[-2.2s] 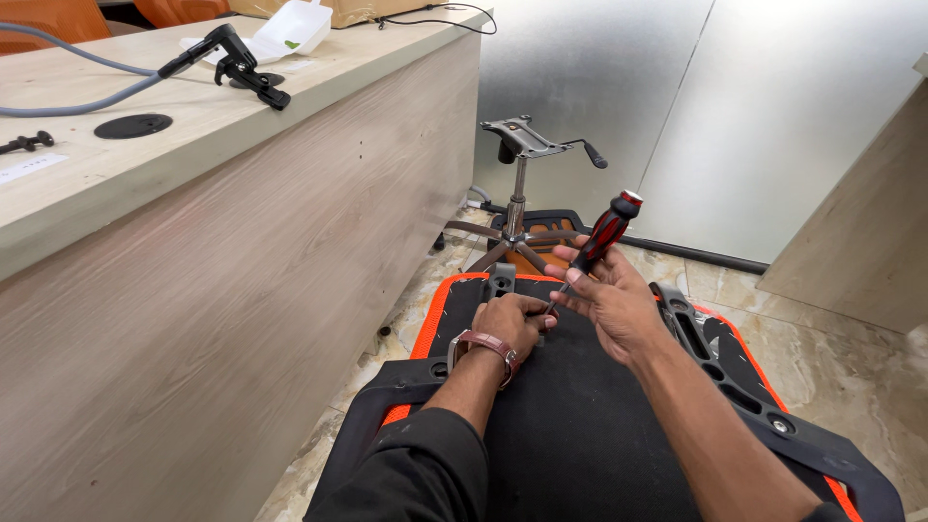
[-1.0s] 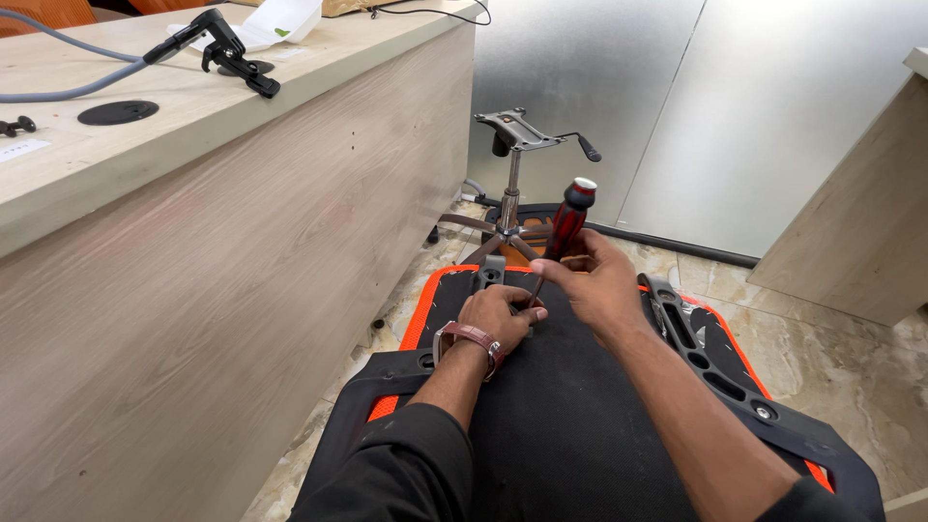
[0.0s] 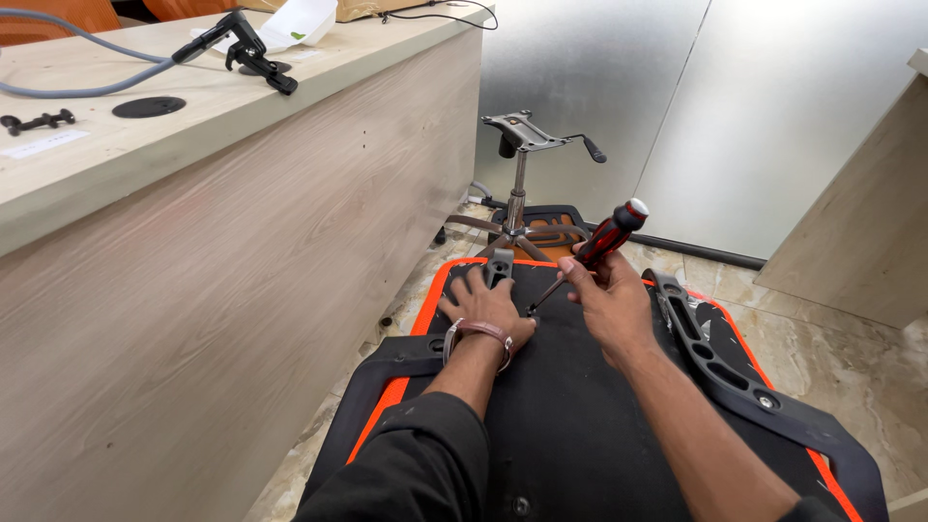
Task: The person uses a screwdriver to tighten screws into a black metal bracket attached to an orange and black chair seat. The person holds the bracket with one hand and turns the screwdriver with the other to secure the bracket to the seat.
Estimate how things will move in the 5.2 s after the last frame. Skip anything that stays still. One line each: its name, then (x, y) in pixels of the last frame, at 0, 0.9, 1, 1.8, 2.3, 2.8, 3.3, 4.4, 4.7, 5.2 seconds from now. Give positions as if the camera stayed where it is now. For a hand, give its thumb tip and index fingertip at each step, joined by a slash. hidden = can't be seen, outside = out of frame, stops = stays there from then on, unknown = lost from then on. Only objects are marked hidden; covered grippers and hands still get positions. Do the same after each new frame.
red and black screwdriver: (592, 252) (650, 251) (648, 245) (646, 241) (635, 236) (640, 255) (632, 274) (628, 240) (627, 244) (636, 252)
left hand: (524, 326)/(506, 288) (555, 340)/(543, 318) (555, 331)/(549, 314) (558, 313)/(571, 259) (589, 268)/(590, 261) (593, 278)/(590, 264) (592, 298)/(581, 270) (555, 315)/(557, 265) (553, 310)/(561, 261) (558, 329)/(560, 268)
right hand: (565, 262)/(572, 252) (616, 264)/(626, 250) (622, 257)/(632, 241) (614, 254)/(625, 235) (600, 255)/(611, 241) (599, 256)/(625, 231) (618, 260)/(660, 242) (639, 220)/(667, 189) (650, 229)/(661, 192) (655, 240)/(676, 201)

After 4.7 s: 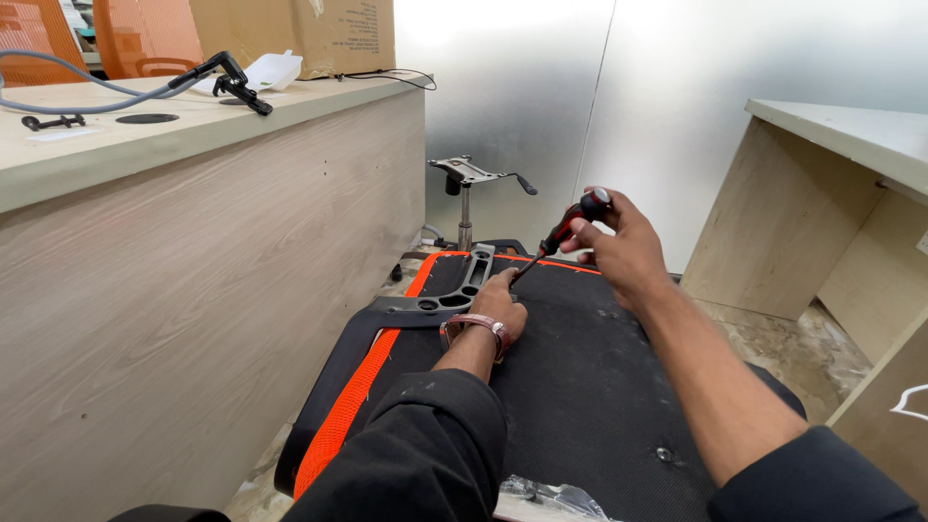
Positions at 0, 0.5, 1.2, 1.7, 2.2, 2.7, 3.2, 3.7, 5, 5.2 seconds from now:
left hand: (512, 306)/(514, 266) (517, 320)/(514, 271) (517, 330)/(517, 268) (504, 315)/(491, 268) (492, 318)/(472, 309) (491, 302)/(463, 287) (534, 320)/(517, 262) (518, 320)/(505, 281) (508, 325)/(510, 266) (507, 321)/(506, 268)
right hand: (573, 219)/(580, 194) (578, 228)/(592, 200) (566, 226)/(590, 213) (575, 227)/(578, 217) (568, 223)/(573, 214) (584, 215)/(592, 207) (568, 218)/(574, 214) (556, 224)/(560, 208) (545, 234)/(557, 234) (556, 225)/(567, 207)

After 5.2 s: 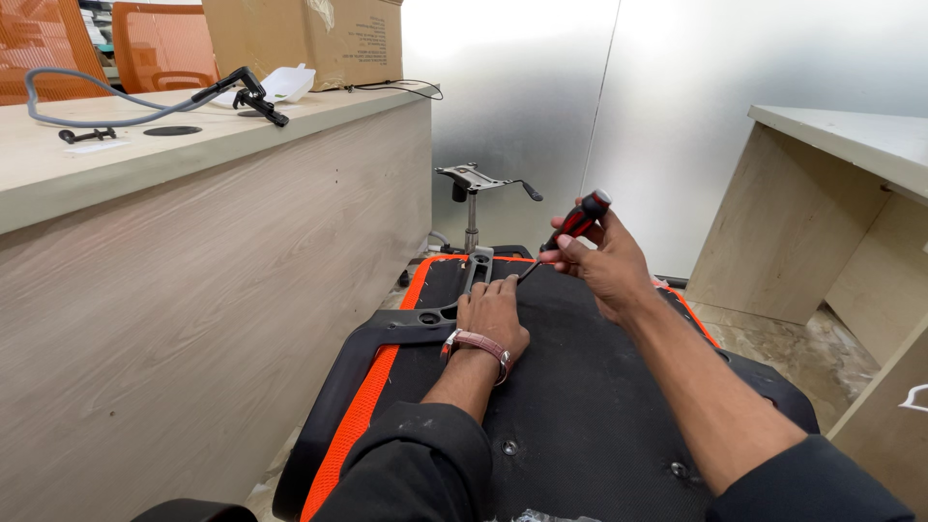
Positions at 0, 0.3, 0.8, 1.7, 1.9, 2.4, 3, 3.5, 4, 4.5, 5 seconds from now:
red and black screwdriver: (563, 235) (563, 237) (557, 235) (562, 238) (560, 241) (567, 249) (565, 256) (556, 260) (570, 254) (553, 242) (546, 254)
left hand: (511, 327)/(510, 275) (514, 314)/(509, 281) (518, 297)/(515, 274) (510, 322)/(515, 278) (511, 326)/(514, 274) (524, 307)/(515, 278) (547, 282)/(533, 273) (545, 299)/(534, 280) (514, 313)/(500, 270) (534, 292)/(521, 271) (525, 273)/(525, 266)
right hand: (560, 232)/(570, 214) (550, 233)/(564, 237) (544, 245)/(553, 234) (565, 231)/(582, 189) (553, 234)/(574, 226) (560, 230)/(591, 219) (558, 235)/(587, 226) (556, 253)/(562, 228) (590, 232)/(600, 218) (551, 231)/(565, 180) (544, 253)/(541, 202)

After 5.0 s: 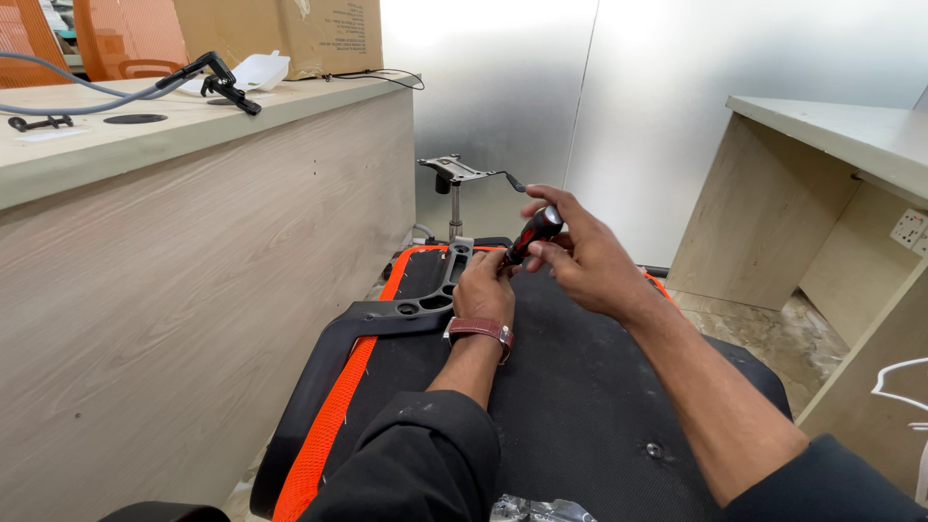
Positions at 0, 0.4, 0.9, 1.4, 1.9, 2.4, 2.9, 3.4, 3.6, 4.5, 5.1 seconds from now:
red and black screwdriver: (528, 242) (529, 242) (548, 237) (546, 231) (542, 229) (548, 239) (536, 230) (547, 240) (539, 238) (540, 237) (546, 243)
right hand: (526, 241)/(523, 189) (528, 233)/(528, 195) (568, 216)/(575, 189) (558, 208)/(568, 184) (540, 206)/(559, 215) (530, 229)/(545, 230) (525, 232)/(542, 218) (536, 231)/(552, 226) (535, 238)/(540, 208) (522, 232)/(537, 235) (518, 242)/(538, 255)

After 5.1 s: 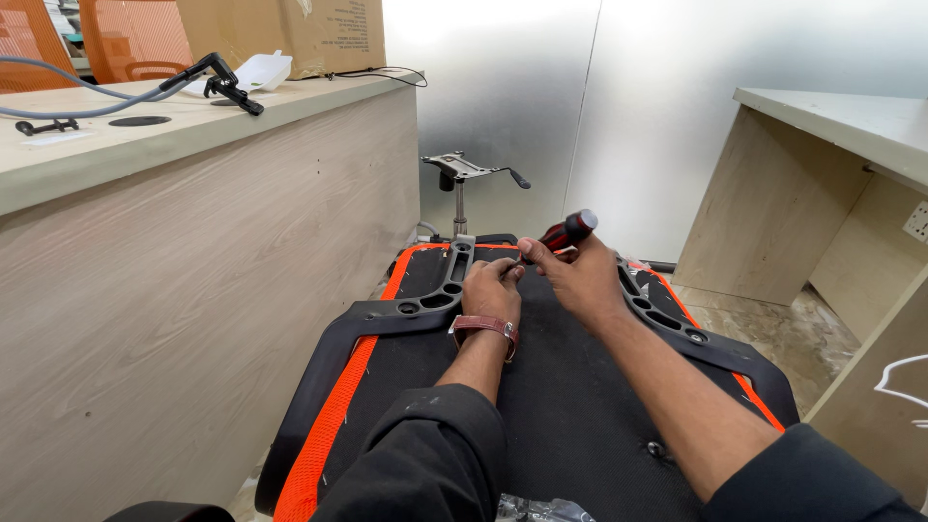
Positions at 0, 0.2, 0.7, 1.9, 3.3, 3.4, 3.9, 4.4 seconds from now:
red and black screwdriver: (550, 244) (551, 247) (547, 233) (545, 240) (531, 235) (538, 238) stops
right hand: (520, 242)/(541, 255) (520, 248)/(538, 258) (531, 234)/(546, 231) (521, 242)/(535, 232) (517, 249)/(527, 229) (518, 246)/(533, 237) (525, 239)/(536, 229) (522, 243)/(538, 238)

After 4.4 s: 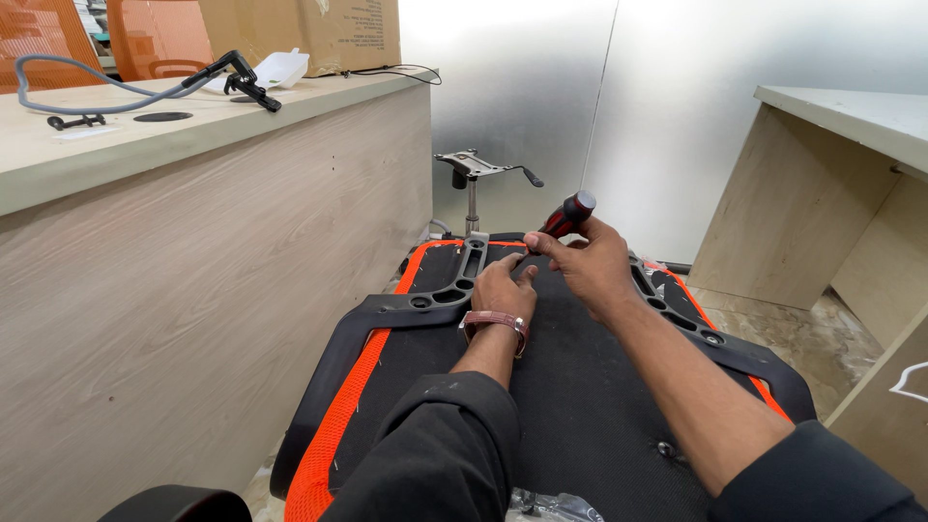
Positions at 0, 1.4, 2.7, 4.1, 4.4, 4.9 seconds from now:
red and black screwdriver: (551, 232) (542, 233) (549, 204) (531, 209) (542, 231) (554, 220)
left hand: (531, 268)/(517, 257) (519, 264)/(518, 269) (509, 277)/(504, 269) (509, 290)/(504, 277) (513, 292)/(515, 261) (508, 292)/(510, 267)
right hand: (531, 240)/(547, 235) (531, 248)/(532, 223) (531, 212)/(544, 207) (523, 225)/(528, 203) (518, 236)/(530, 234) (532, 226)/(540, 229)

